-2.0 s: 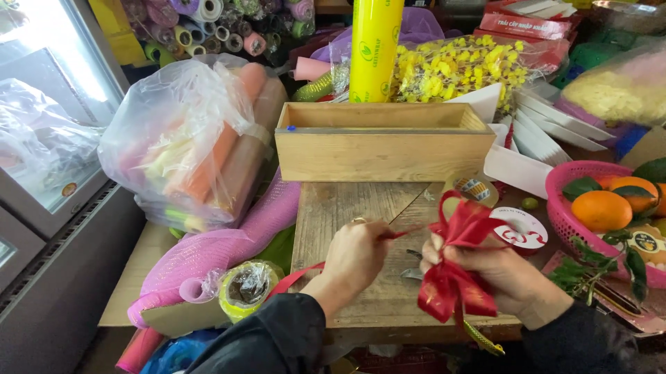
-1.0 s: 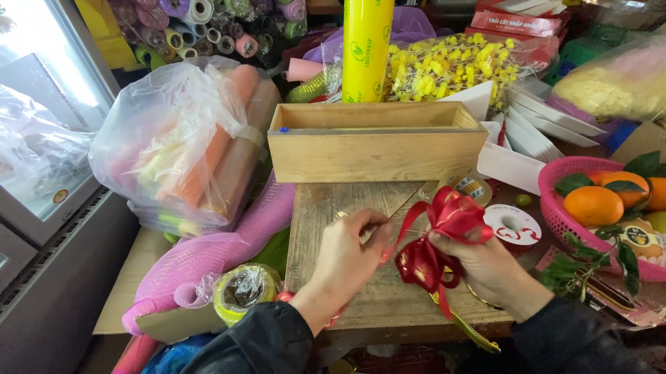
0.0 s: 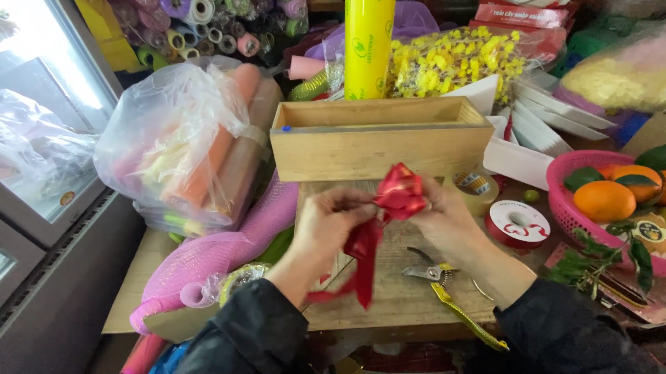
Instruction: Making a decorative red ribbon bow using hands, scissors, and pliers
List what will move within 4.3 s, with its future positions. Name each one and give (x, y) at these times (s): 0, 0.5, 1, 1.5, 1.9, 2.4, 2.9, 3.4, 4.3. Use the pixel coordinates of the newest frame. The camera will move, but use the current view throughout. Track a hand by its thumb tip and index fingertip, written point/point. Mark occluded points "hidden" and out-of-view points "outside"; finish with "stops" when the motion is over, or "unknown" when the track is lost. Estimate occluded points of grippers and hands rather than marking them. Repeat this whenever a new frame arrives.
red ribbon bow: (387, 208) (304, 190) (295, 193) (292, 195) (300, 190) (352, 195) (283, 180) (267, 180) (275, 188)
gold twist tie wire: hidden hidden hidden hidden (417, 258) (402, 209) (354, 257) (347, 236) (350, 241)
gold-handled scissors: (481, 285) (481, 285) (481, 285) (481, 285) (481, 285) (481, 285) (481, 285) (489, 256) (503, 237)
left hand: (379, 210)/(373, 199) (303, 188)/(295, 187) (293, 194)/(284, 191) (290, 191)/(282, 189) (306, 195)/(297, 192) (357, 199)/(347, 195) (285, 182)/(280, 182) (268, 187)/(264, 186) (277, 191)/(275, 190)
right hand: (384, 212)/(388, 190) outside outside/(351, 372) outside (473, 240)/(447, 238) (427, 237)/(405, 234) (415, 327)/(413, 343) (473, 285)/(498, 242) (476, 336)/(458, 261)

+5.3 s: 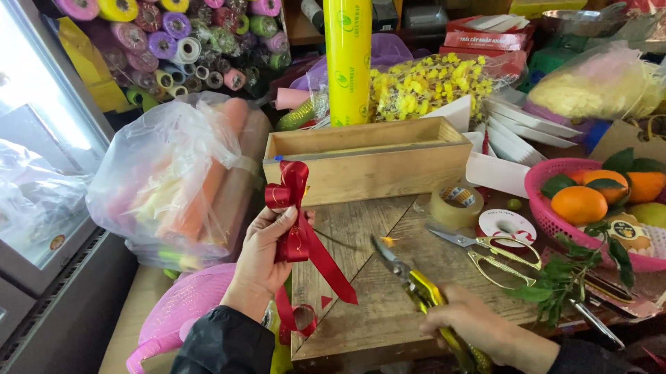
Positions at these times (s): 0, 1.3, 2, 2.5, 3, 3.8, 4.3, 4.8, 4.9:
red ribbon bow: (290, 211) (326, 210) (353, 234) (353, 226) (354, 220) (375, 222) stops
gold twist tie wire: (338, 242) (372, 232) (378, 223) (374, 220) (376, 214) (360, 257) (377, 223) (388, 221) (388, 223)
yellow-handled pliers: (418, 287) (442, 293) stops
left hand: (292, 212)/(292, 202) (329, 212)/(327, 208) (353, 237)/(347, 234) (354, 228)/(351, 227) (357, 221)/(355, 219) (358, 236)/(363, 231) (365, 233)/(364, 220) (368, 220)/(368, 217) (366, 219)/(369, 214)
right hand: (423, 330)/(428, 317) (415, 239)/(414, 225) (395, 219)/(389, 216) (406, 212)/(399, 208) (407, 208)/(400, 205) (363, 247)/(348, 240) (393, 227)/(382, 220) (408, 217)/(401, 215) (410, 232)/(402, 224)

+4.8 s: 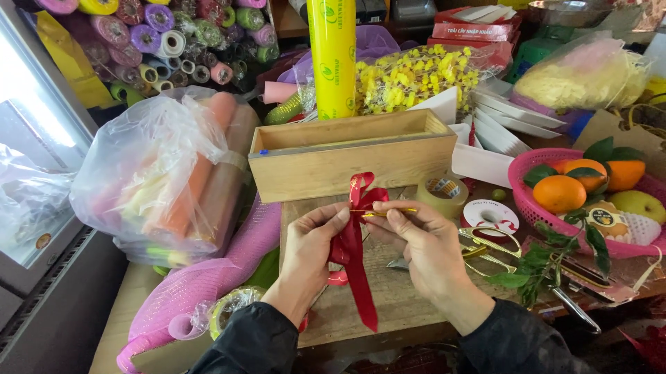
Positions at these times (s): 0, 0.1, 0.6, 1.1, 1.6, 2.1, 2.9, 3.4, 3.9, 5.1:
red ribbon bow: (354, 218) (355, 217) (360, 217) (363, 218) (383, 229) (392, 204) (391, 221) (389, 222) (408, 226) (410, 231)
gold twist tie wire: (368, 212) (368, 214) (371, 219) (373, 229) (390, 221) (390, 221) (391, 221) (392, 222) (411, 232) (409, 238)
left hand: (349, 212)/(350, 209) (347, 210)/(351, 205) (351, 212)/(355, 206) (356, 215)/(360, 210) (380, 223)/(383, 218) (396, 232)/(412, 221) (381, 230)/(388, 226) (381, 227)/(382, 227) (398, 234)/(401, 233) (403, 245)/(402, 241)
right hand: (386, 207)/(380, 206) (388, 222)/(380, 214) (365, 230)/(365, 216) (376, 233)/(365, 232) (391, 239)/(387, 236) (415, 214)/(414, 213) (395, 230)/(393, 230) (403, 236)/(409, 220) (421, 244)/(412, 243) (421, 227)/(417, 217)

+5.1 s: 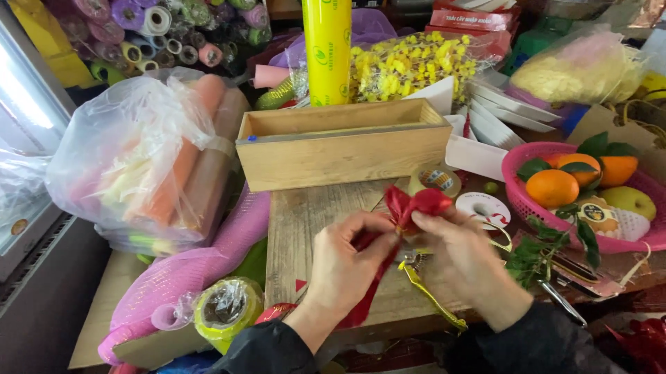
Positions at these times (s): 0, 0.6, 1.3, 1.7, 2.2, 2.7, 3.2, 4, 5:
red ribbon bow: (402, 223) (376, 230) (311, 213) (328, 206) (375, 219) (372, 226) (366, 220) (389, 212) (374, 238)
gold twist tie wire: (400, 231) (352, 218) (309, 206) (325, 210) (374, 220) (371, 223) (366, 223) hidden (370, 238)
left hand: (394, 238)/(393, 234) (376, 243)/(378, 232) (310, 221)/(306, 210) (324, 222)/(316, 209) (363, 210)/(330, 193) (378, 237)/(367, 225) (362, 216)/(360, 208) (364, 216)/(355, 216) (388, 256)/(378, 240)
right hand: (413, 219)/(409, 209) (381, 232)/(373, 231) (370, 221)/(380, 222) (354, 204)/(350, 196) (373, 212)/(387, 219) (361, 214)/(373, 217) (373, 243)/(377, 203) (377, 215)/(373, 212) (370, 226)/(370, 224)

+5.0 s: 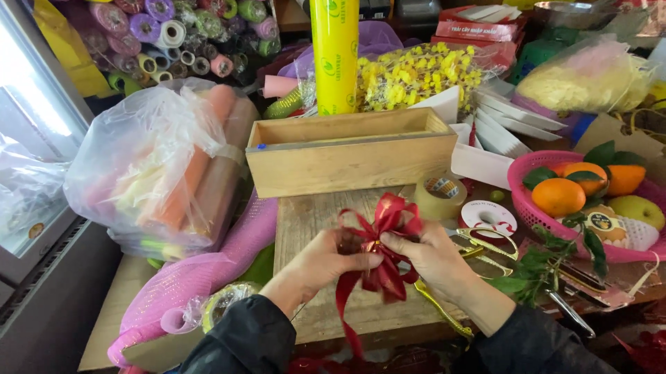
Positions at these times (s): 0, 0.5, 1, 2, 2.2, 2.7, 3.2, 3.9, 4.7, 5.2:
red ribbon bow: (379, 245) (406, 214) (372, 187) (329, 227) (328, 227) (320, 234) (334, 229) (340, 227) (343, 228) (352, 222)
gold twist tie wire: (375, 245) (406, 212) (371, 186) hidden hidden hidden hidden hidden hidden hidden
gold-handled scissors: (468, 239) (468, 239) (468, 239) (458, 237) (459, 237) (455, 228) (394, 265) (389, 266) (396, 261) (369, 261)
left hand: (393, 263)/(383, 247) (336, 270)/(337, 243) (337, 269)/(331, 241) (319, 247)/(318, 232) (322, 248)/(318, 232) (318, 245)/(315, 213) (336, 232)/(328, 190) (349, 237)/(340, 191) (328, 204)/(329, 184) (329, 207)/(335, 184)
right hand: (375, 233)/(375, 231) (411, 207)/(407, 202) (365, 177)/(372, 173) (486, 258)/(466, 273) (483, 262)/(480, 242) (464, 255)/(458, 238) (402, 285)/(396, 294) (391, 281)/(403, 291) (418, 269)/(383, 294) (395, 250)/(349, 302)

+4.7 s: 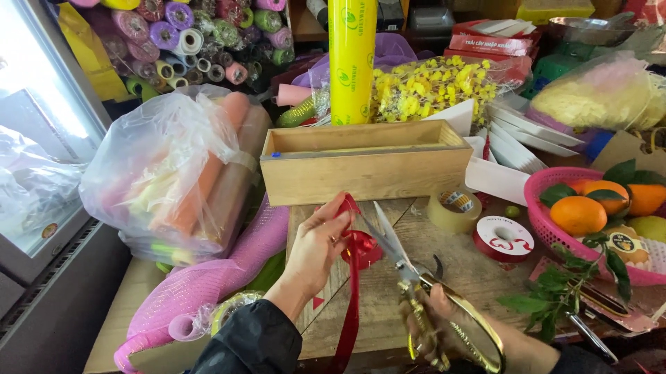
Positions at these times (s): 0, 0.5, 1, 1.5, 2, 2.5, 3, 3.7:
red ribbon bow: (357, 241) (367, 235) (359, 239) (358, 239) (358, 238) (322, 240) (317, 240) (343, 240)
gold twist tie wire: hidden hidden hidden hidden hidden (317, 249) (313, 250) (343, 239)
gold-handled scissors: (412, 276) (384, 276) (378, 276) (380, 280) (379, 280) (463, 244) (469, 262) (469, 262)
left hand: (343, 216)/(343, 195) (344, 219)/(350, 195) (345, 217)/(348, 196) (344, 218)/(347, 196) (344, 217)/(348, 196) (306, 207)/(313, 203) (301, 203)/(306, 205) (272, 191)/(281, 213)
right hand: (435, 286)/(397, 310) (412, 266)/(363, 318) (398, 272)/(377, 321) (395, 274)/(384, 324) (389, 274)/(379, 323) (449, 256)/(473, 266) (386, 264)/(381, 256) (352, 228)/(351, 222)

